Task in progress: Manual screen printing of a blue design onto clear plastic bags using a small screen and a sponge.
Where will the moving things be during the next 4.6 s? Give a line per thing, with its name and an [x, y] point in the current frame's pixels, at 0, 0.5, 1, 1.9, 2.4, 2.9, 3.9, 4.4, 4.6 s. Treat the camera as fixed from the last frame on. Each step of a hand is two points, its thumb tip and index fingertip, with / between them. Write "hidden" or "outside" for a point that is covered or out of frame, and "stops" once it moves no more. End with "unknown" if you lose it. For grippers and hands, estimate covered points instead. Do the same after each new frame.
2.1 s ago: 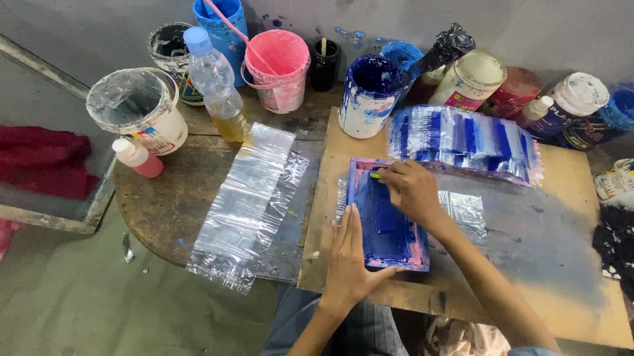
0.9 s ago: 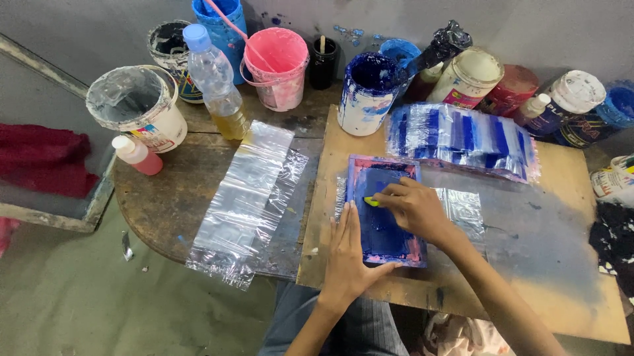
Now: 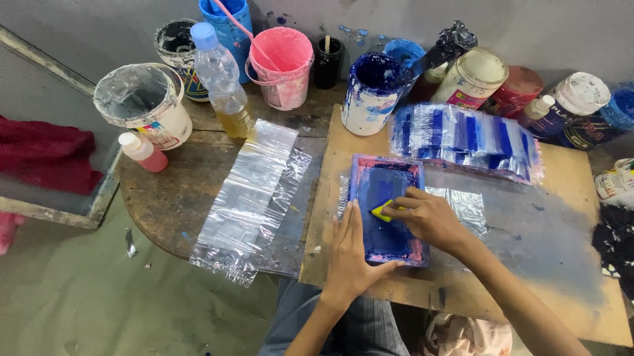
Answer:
yellow sponge squeegee: [382, 212] [388, 217] [386, 217] [394, 173] [389, 186] [387, 198] [383, 226] [384, 223] [400, 208]
right hand: [405, 214]/[386, 212] [408, 225]/[391, 217] [402, 221]/[390, 211] [404, 181]/[398, 171] [403, 199]/[390, 182] [401, 208]/[388, 195] [400, 237]/[387, 223] [404, 232]/[391, 218] [408, 212]/[396, 203]

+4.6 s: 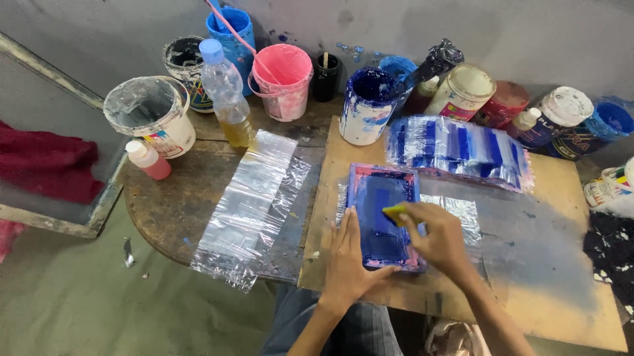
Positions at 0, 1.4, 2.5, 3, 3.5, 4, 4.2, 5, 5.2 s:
yellow sponge squeegee: [395, 213] [410, 189] stops
left hand: [400, 269]/[352, 213] [356, 235]/[340, 197] [333, 191]/[334, 183] [334, 196]/[336, 189] stops
right hand: [403, 217]/[391, 208] [421, 181]/[429, 173] [408, 216]/[411, 189] [411, 216]/[411, 189] stops

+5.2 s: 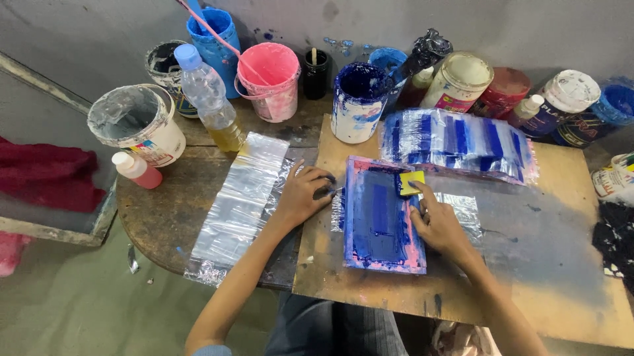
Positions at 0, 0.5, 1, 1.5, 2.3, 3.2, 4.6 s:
yellow sponge squeegee: [411, 183] [412, 182] [412, 183] [420, 179] [487, 156] [438, 172] [440, 176]
small blue-stained printing screen: [385, 215] [386, 214] [387, 214] [398, 212] [446, 183] [405, 207] [416, 209]
clear plastic bag with blue stripes: [463, 215] [463, 215] [463, 215] [463, 215] [371, 206] [336, 201] [336, 201]
left hand: [331, 195]/[329, 189] [330, 195]/[329, 190] [331, 195]/[329, 189] [330, 198]/[328, 190] [331, 201]/[325, 160] [302, 169]/[295, 164] [303, 167]/[299, 167]
right hand: [414, 212]/[412, 183] [415, 211]/[412, 183] [415, 212]/[413, 183] [430, 207]/[424, 182] [485, 188]/[490, 156] [441, 203]/[438, 176] [445, 204]/[440, 178]

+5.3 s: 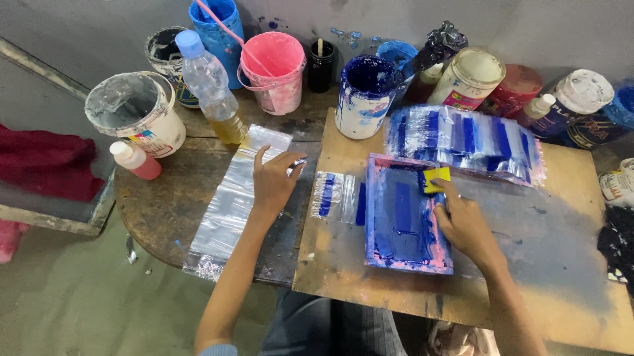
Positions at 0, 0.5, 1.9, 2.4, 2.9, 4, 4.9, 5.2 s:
left hand: [303, 163]/[306, 156] [302, 164]/[307, 158] [306, 168]/[309, 161] [319, 174]/[309, 175] [347, 192]/[345, 176] [378, 228]/[379, 166] stops
right hand: [439, 207]/[435, 182] [439, 207]/[436, 182] [432, 201]/[433, 179] [440, 183]/[453, 167] [438, 174]/[440, 158] [431, 180]/[432, 167] [426, 181]/[426, 168] [425, 181]/[426, 170]

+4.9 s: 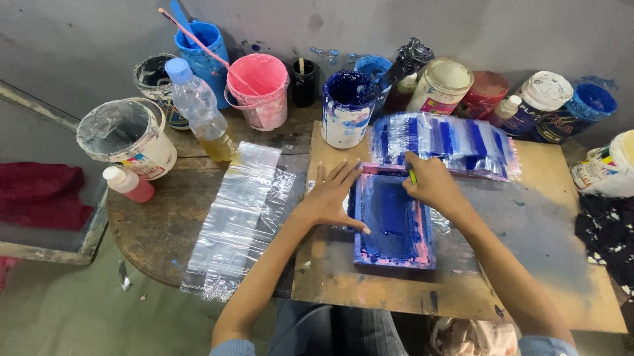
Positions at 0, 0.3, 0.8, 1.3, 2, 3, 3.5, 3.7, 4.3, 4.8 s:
yellow sponge squeegee: [412, 177] [411, 178] [412, 179] [404, 180] [402, 184] hidden hidden hidden [390, 168] [385, 174]
right hand: [410, 181]/[409, 168] [409, 181]/[409, 170] [409, 183]/[409, 170] [401, 183]/[400, 169] [402, 185]/[395, 165] [397, 181]/[388, 175] [390, 175]/[380, 172] [385, 173]/[376, 172] [397, 170]/[387, 166] [392, 178]/[391, 175]

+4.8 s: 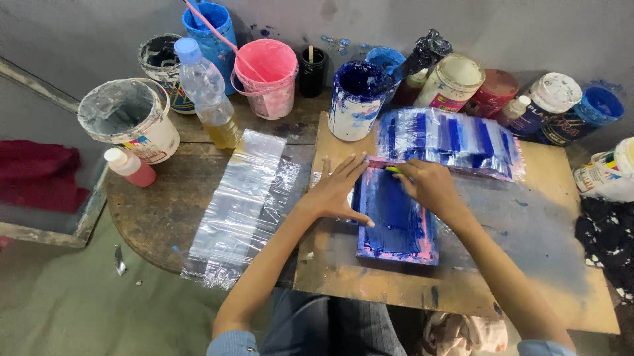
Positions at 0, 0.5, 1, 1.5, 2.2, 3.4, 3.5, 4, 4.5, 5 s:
yellow sponge squeegee: [392, 170] [392, 178] [392, 197] [392, 213] [394, 228] [400, 238] [402, 242] [404, 241] [400, 237] [395, 222]
left hand: [374, 224]/[369, 163] [373, 224]/[369, 163] [373, 224]/[369, 163] [376, 212]/[367, 165] [368, 205]/[368, 164] stops
right hand: [399, 174]/[398, 172] [399, 181]/[397, 183] [401, 203]/[395, 199] [403, 220]/[394, 214] [408, 237]/[400, 232] [408, 235]/[396, 225] [409, 237]/[396, 230] [404, 247]/[400, 232] [399, 239]/[400, 225] [394, 223]/[397, 209]

